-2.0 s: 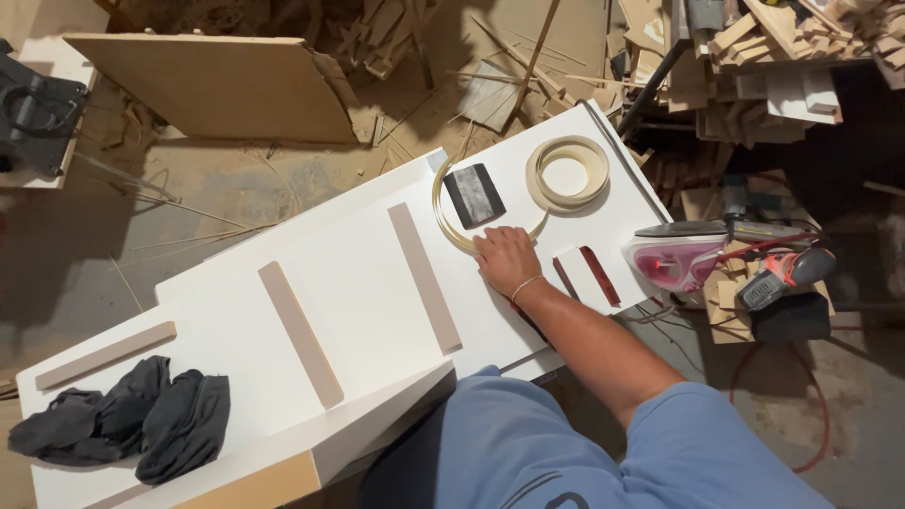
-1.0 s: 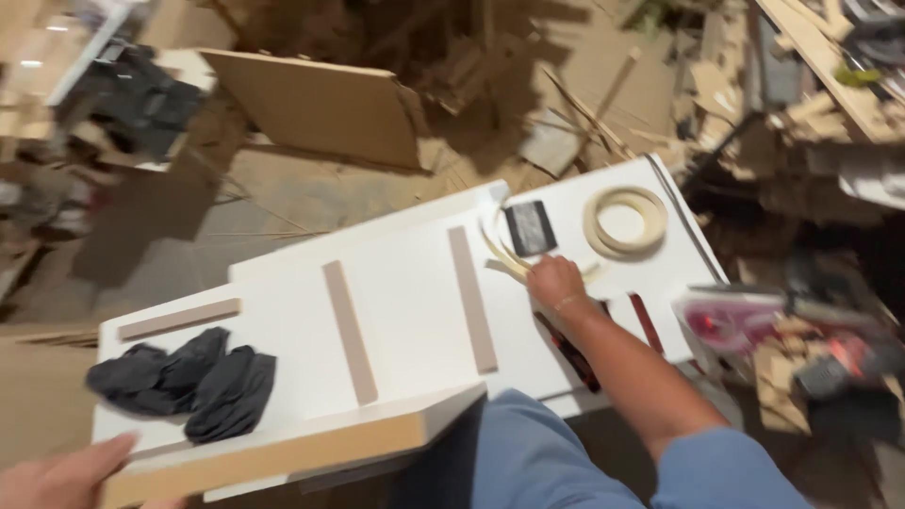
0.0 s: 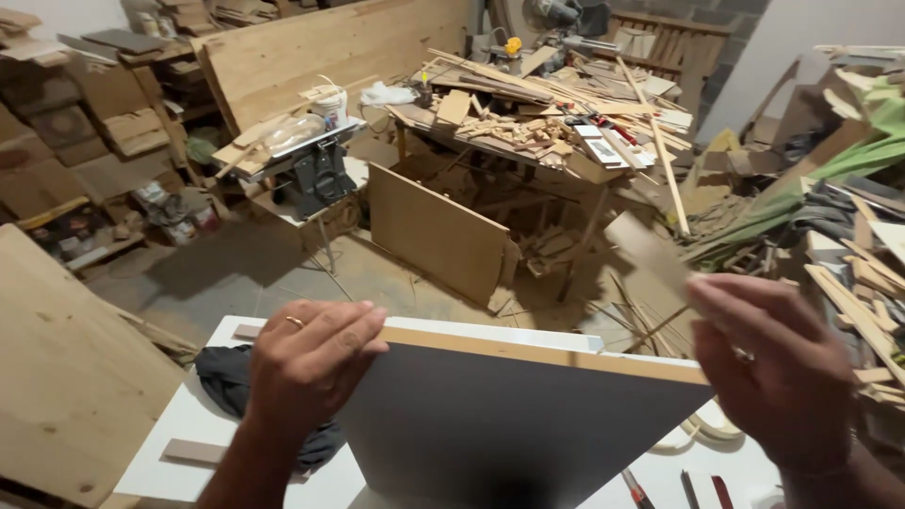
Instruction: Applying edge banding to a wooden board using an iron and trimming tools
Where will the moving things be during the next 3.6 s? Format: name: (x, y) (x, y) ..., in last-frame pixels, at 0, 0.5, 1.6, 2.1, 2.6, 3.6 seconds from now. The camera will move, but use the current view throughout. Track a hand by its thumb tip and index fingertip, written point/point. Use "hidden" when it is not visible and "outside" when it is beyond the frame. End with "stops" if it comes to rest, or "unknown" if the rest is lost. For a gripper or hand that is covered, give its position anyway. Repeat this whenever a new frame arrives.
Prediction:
white laminated board: (495, 417) (420, 421) (411, 421) (431, 423) (438, 415) (361, 425)
white edge banding strip: (662, 262) (401, 325) (450, 347) (462, 355) (457, 352) (396, 343)
left hand: (388, 339)/(386, 317) (337, 337)/(356, 264) (303, 342)/(319, 332) (292, 360)/(302, 341) (294, 351)/(315, 331) (298, 342)/(304, 333)
right hand: (699, 315)/(693, 288) (474, 361)/(448, 348) (631, 394)/(617, 380) (703, 418)/(698, 392) (704, 405)/(694, 393) (383, 404)/(411, 350)

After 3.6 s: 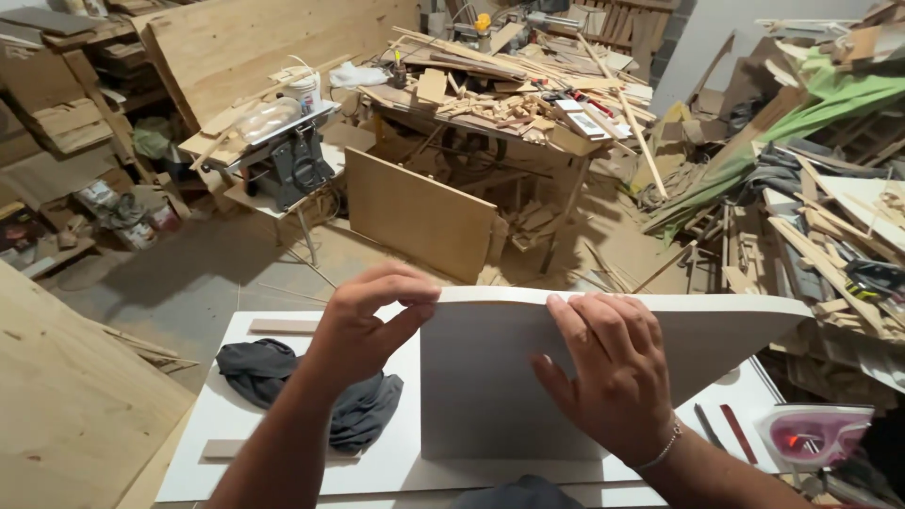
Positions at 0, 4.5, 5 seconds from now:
white laminated board: (516, 375) hidden (665, 365)
white edge banding strip: (537, 296) hidden (706, 280)
wooden slat with black tape: hidden outside (660, 243)
piece of black tape: hidden (122, 460) (696, 135)
left hand: (432, 307)/(442, 297) outside (515, 444)/(492, 338)

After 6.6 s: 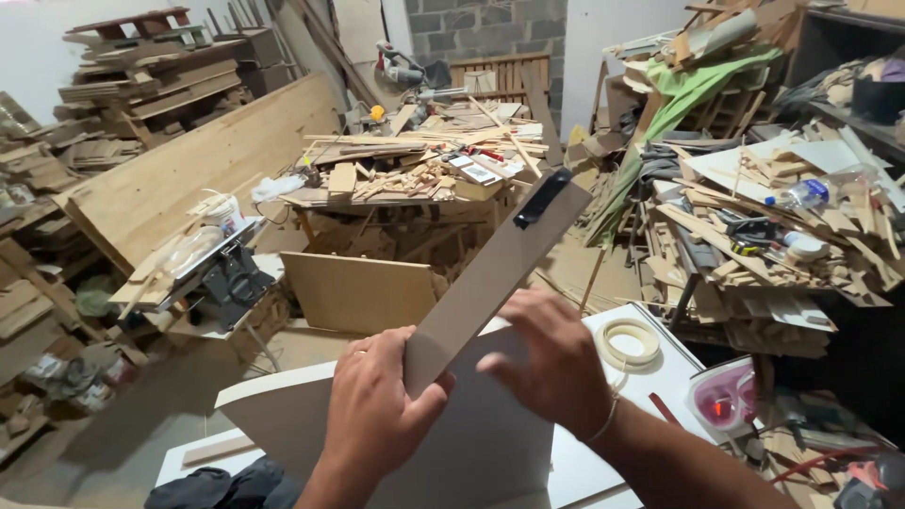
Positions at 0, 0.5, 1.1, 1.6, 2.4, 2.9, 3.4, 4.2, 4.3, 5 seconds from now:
white laminated board: (467, 431) (471, 427) (391, 464) (383, 470) (381, 471) (387, 476) (390, 478) (390, 467) (387, 468) (380, 469)
white edge banding strip: (322, 372) (325, 372) (460, 337) (321, 373) stops
wooden slat with black tape: (492, 280) (498, 297) (446, 458) (434, 461) (431, 460) (437, 468) (439, 467) (435, 457) stops
piece of black tape: (542, 199) (566, 213) (426, 364) (421, 367) (417, 374) (421, 367) (423, 367) (424, 356) (423, 356) (424, 348)
left hand: (446, 382)/(418, 338) (459, 388)/(421, 351) (431, 368)/(428, 378) (432, 366)/(406, 400) (435, 371)/(406, 403) (437, 387)/(409, 408) (426, 409)/(417, 411) (421, 396)/(414, 404) (423, 395)/(417, 404) (421, 394)/(409, 407)
right hand: (480, 367)/(499, 321) (551, 255)/(549, 248) (453, 396)/(444, 381) (440, 343)/(436, 320) (429, 362)/(424, 360) (424, 336)/(420, 337) (424, 334)/(417, 313) (427, 370)/(429, 365) (430, 357)/(431, 355) (429, 346)/(434, 315)

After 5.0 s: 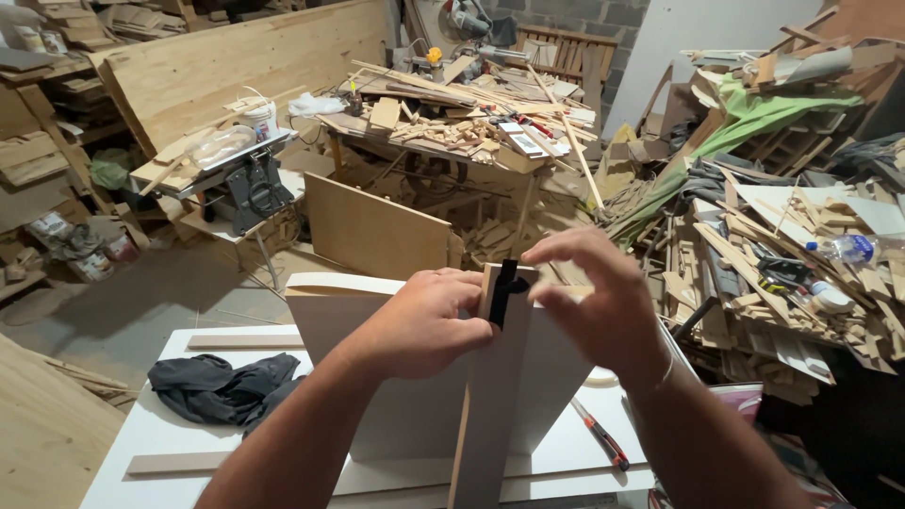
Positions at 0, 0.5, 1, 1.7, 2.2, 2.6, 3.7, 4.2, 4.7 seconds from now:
white laminated board: (438, 389) (436, 392) (438, 388) (443, 384) (447, 389) (446, 391) (493, 359) (482, 354) (472, 348)
white edge banding strip: (394, 286) (393, 287) (392, 283) (534, 294) (530, 293) (527, 300) (509, 285) (512, 288) (515, 292)
wooden slat with black tape: (489, 389) (488, 389) (492, 375) (500, 365) (510, 370) (509, 361) (318, 303) (180, 441) (241, 438)
piece of black tape: (505, 287) (517, 265) hidden hidden (581, 305) (583, 311) hidden hidden hidden
left hand: (494, 329)/(476, 340) (491, 331)/(470, 341) (487, 323)/(476, 332) (484, 323)/(482, 328) (494, 319)/(476, 330) (497, 320)/(476, 326) (339, 307)/(334, 293) (98, 425)/(108, 435) (197, 456)/(208, 466)
right hand: (522, 284)/(528, 257) (535, 249)/(540, 249) (575, 288)/(566, 299) (587, 330)/(585, 331) (598, 307)/(595, 292) (598, 316)/(596, 299) (550, 316)/(554, 323) unknown

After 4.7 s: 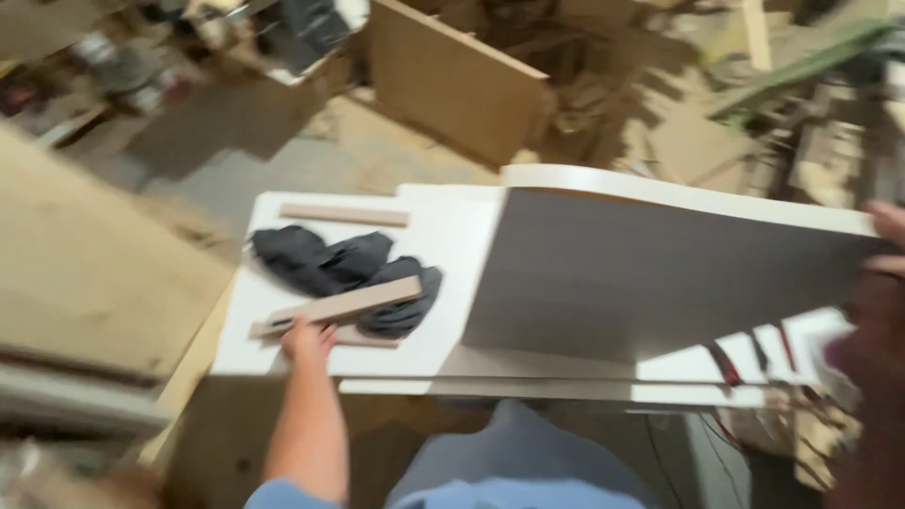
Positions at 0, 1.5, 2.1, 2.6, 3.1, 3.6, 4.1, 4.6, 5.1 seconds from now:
white laminated board: (636, 269) (600, 282) stops
white edge banding strip: (693, 198) (657, 189) stops
wooden slat with black tape: (339, 305) hidden hidden hidden hidden (343, 381) stops
piece of black tape: hidden (893, 175) (756, 114) (738, 117) (736, 163) (732, 147) (724, 144) (713, 152) (722, 153)
left hand: (300, 317)/(310, 325) (754, 155)/(728, 175) (727, 94)/(723, 112) (715, 110)/(712, 112) (704, 117)/(722, 132) (716, 113)/(729, 123) (728, 123)/(727, 121) (710, 125)/(715, 132) (722, 128)/(731, 129)
right hand: (890, 280)/(866, 268) outside (790, 141)/(791, 119) (743, 162)/(770, 132) (765, 117)/(762, 97) (763, 119)/(770, 106) (769, 113)/(771, 108) (752, 121)/(758, 118) (755, 119)/(760, 116)

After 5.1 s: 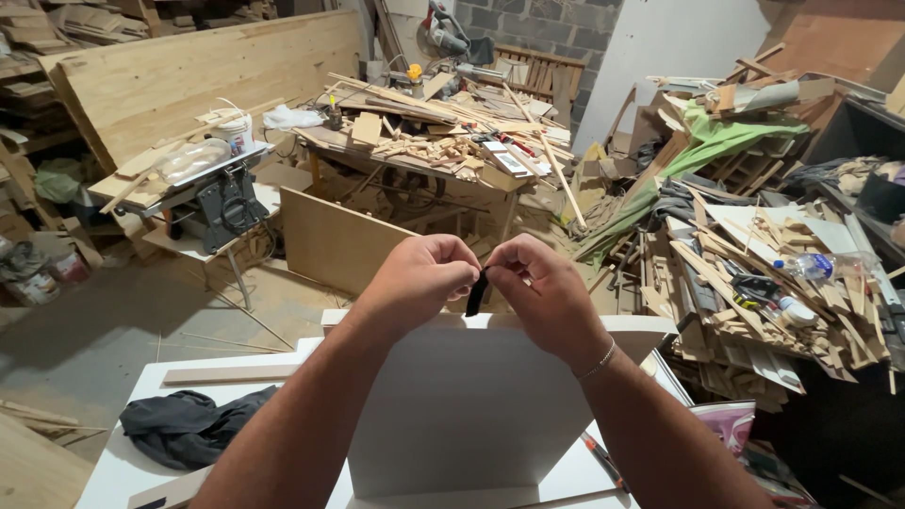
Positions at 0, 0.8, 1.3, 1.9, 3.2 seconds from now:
piece of black tape: (477, 291) (458, 283) (451, 274) (464, 254) (496, 279)
small scrap of black tape: hidden hidden hidden (542, 176) (498, 207)
left hand: (470, 277)/(480, 277) (457, 262)/(465, 268) (433, 235)/(440, 238) (453, 238)/(458, 238) (490, 286)/(493, 282)
right hand: (488, 270)/(491, 268) (473, 294)/(469, 294) (473, 313)/(474, 311) (494, 277)/(524, 189) (504, 270)/(520, 204)

